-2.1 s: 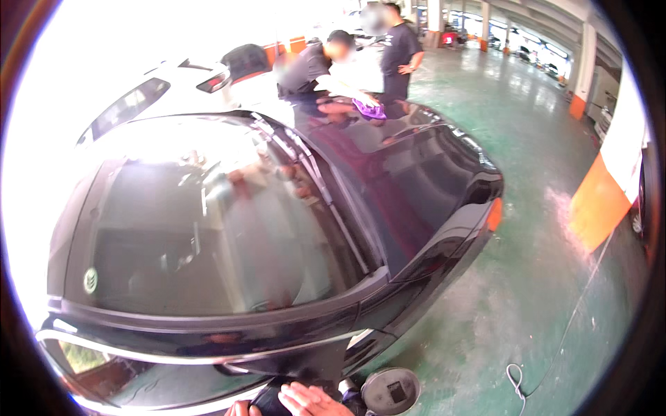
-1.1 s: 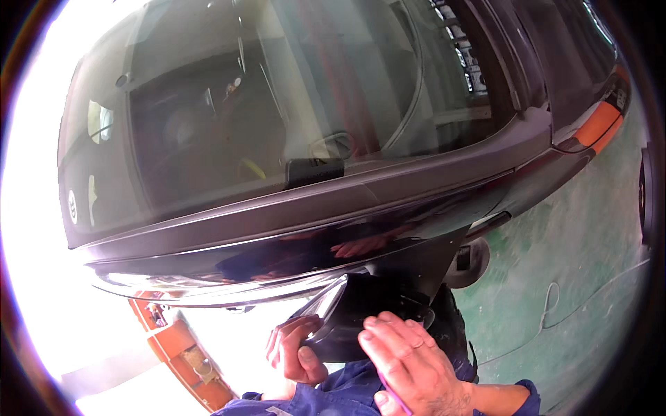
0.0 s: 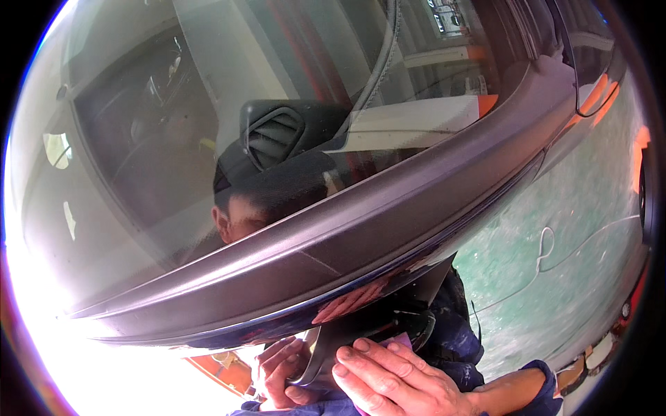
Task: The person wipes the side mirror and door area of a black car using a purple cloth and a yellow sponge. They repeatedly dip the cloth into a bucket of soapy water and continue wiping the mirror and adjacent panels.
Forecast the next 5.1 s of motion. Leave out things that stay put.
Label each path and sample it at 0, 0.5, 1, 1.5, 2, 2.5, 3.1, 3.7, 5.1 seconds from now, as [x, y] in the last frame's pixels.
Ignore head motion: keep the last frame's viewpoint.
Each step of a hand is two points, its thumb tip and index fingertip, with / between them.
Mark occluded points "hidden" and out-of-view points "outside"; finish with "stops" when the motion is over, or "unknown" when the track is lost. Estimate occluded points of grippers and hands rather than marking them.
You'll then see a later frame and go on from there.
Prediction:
purple abrasive sheet: [395, 346] [386, 342] [388, 332] [399, 368] [392, 349] [368, 336] [375, 332] [410, 336] [403, 310]
left hand: [305, 388]/[294, 361] [303, 389]/[291, 359] [289, 374]/[277, 345] [284, 375]/[273, 343] [279, 379]/[270, 346] [290, 370]/[280, 335] [290, 371]/[288, 338] [297, 379]/[285, 341] [285, 369]/[253, 342]
right hand: outside/[340, 380] outside/[341, 394] [392, 397]/[374, 368] [431, 372]/[415, 333] [414, 384]/[396, 350] [353, 406]/[330, 380] [361, 411]/[334, 377] [388, 401]/[362, 376] [401, 370]/[388, 347]

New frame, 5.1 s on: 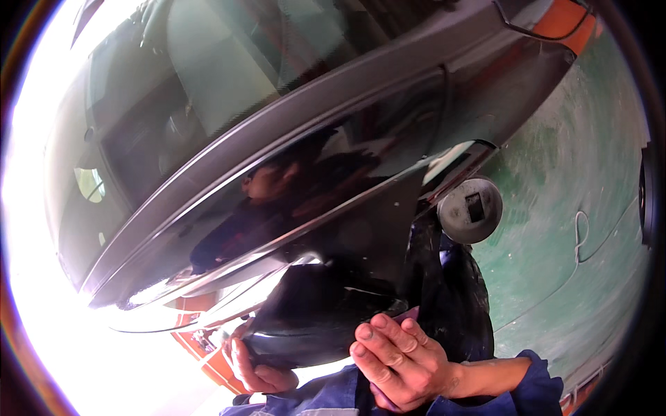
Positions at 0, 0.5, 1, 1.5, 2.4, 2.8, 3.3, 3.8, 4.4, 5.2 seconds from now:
purple abrasive sheet: [404, 320] [380, 385] [454, 314] [461, 215] [469, 232] hidden hidden hidden hidden hidden
left hand: [257, 368]/[228, 338] [238, 367]/[208, 332] [257, 351]/[216, 309] [200, 321]/[171, 316] [210, 280]/[178, 270] [218, 266]/[187, 254] [226, 263]/[196, 251] [248, 342]/[208, 335] [273, 339]/[259, 322] [344, 342]/[324, 321]
right hand: [374, 385]/[351, 355] [389, 378]/[376, 343] [465, 344]/[457, 318] [457, 213]/[465, 200] [447, 201]/[449, 197] [453, 210]/[452, 207] [454, 206]/[456, 202] [451, 207]/[454, 202] [472, 223]/[475, 215] [513, 224]/[512, 214]

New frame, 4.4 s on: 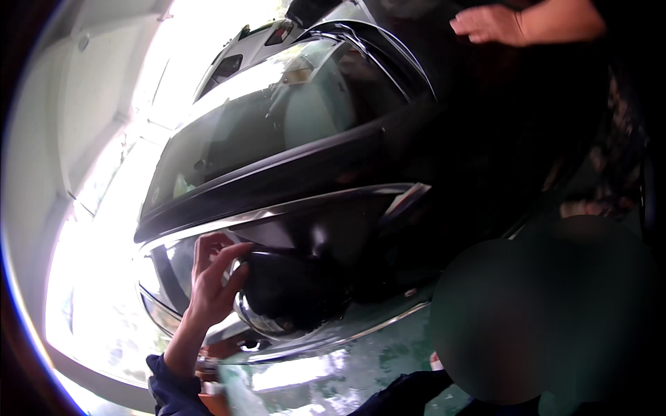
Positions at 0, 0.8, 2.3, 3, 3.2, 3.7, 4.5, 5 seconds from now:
yellow and gray sanding sheet: [509, 305] [509, 305] hidden hidden hidden [500, 319] [509, 329] [494, 335]
left hand: [246, 270]/[247, 248] [287, 294]/[282, 255] [254, 273]/[250, 242] [478, 361]/[476, 361] [478, 357]/[480, 352] [490, 308]/[492, 309] [490, 315]/[484, 317] [473, 334]/[473, 331]
right hand: [509, 338]/[514, 330] [552, 335]/[554, 325] [555, 336]/[556, 325] [503, 304]/[505, 306] [518, 299]/[521, 298] [483, 331]/[490, 318] [515, 318]/[517, 321] [482, 350]/[493, 339]

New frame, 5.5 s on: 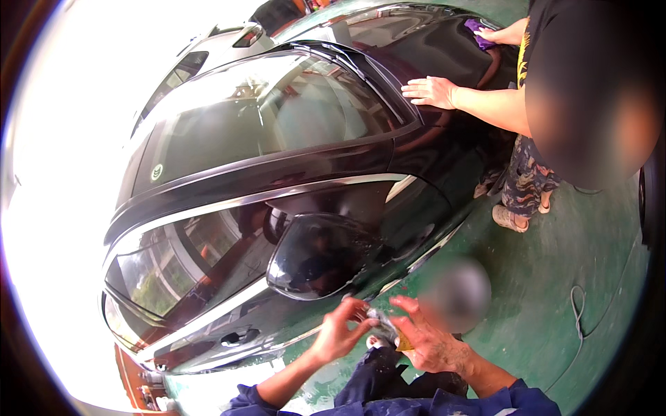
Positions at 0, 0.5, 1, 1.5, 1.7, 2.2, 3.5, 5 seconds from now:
yellow and gray sanding sheet: [387, 327] [345, 256] [345, 215] [325, 239] [316, 254] [344, 322] [320, 303] hidden
left hand: [375, 319]/[367, 308] [286, 265]/[292, 262] [296, 248]/[301, 245] [295, 250]/[301, 248] [288, 248]/[295, 246] [313, 266]/[282, 221] [307, 266]/[270, 210] [278, 257]/[261, 221]
right hand: [401, 338]/[398, 318] [313, 260]/[332, 228] [315, 223]/[329, 193] [297, 234]/[310, 207] [283, 257]/[297, 229] [335, 326]/[347, 302] [308, 315]/[326, 277] [327, 293]/[332, 278]

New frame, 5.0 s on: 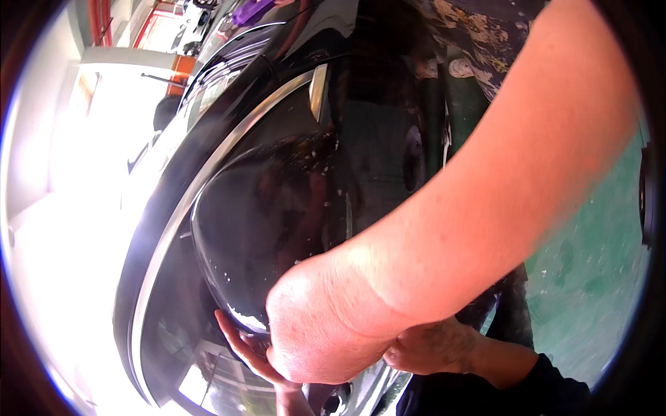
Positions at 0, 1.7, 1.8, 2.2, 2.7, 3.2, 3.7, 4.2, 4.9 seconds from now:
yellow and gray sanding sheet: hidden [589, 255] [586, 258] [564, 261] [562, 229] [569, 194] [571, 184] [563, 185] [558, 180]
left hand: [270, 340]/[225, 305] [497, 250]/[445, 236] [505, 263]/[456, 252] [433, 332]/[366, 351] [497, 268]/[448, 295] [376, 355]/[346, 329] [441, 258]/[397, 293] [416, 304]/[399, 317] [386, 282]/[401, 275]
right hand: [375, 339]/[363, 315] [597, 254]/[588, 246] [590, 249]/[579, 242] [571, 253]/[556, 253] [575, 220]/[564, 216] [580, 192]/[573, 191] [581, 183]/[572, 180] [573, 186]/[564, 176] [567, 176]/[562, 177]

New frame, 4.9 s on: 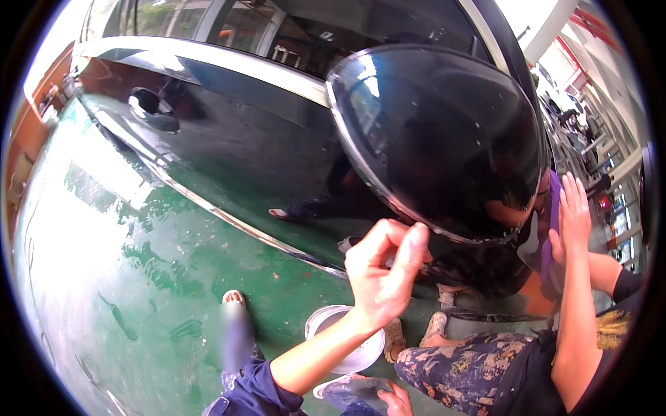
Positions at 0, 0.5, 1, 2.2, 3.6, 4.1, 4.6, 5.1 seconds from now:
yellow and gray sanding sheet: [370, 391] [356, 394] [359, 375] [290, 379] [258, 346] [272, 356] [295, 365] [310, 362]
dark brown cloth: [333, 339] [333, 339] [333, 339] [333, 339] [296, 337] [305, 339] [323, 345] [328, 335]
left hand: [415, 230]/[410, 247] [394, 255]/[361, 185] [357, 373]/[347, 357] [283, 375]/[288, 367] [269, 352]/[271, 342] [288, 340]/[287, 331] [305, 361]/[290, 345] [324, 348]/[319, 328]
right hand: [377, 401]/[369, 394] [363, 401]/[359, 392] [367, 374]/[360, 364] [327, 339]/[328, 338] [322, 333]/[324, 332] [321, 334]/[319, 332] [314, 326]/[313, 324] [338, 353]/[343, 346]

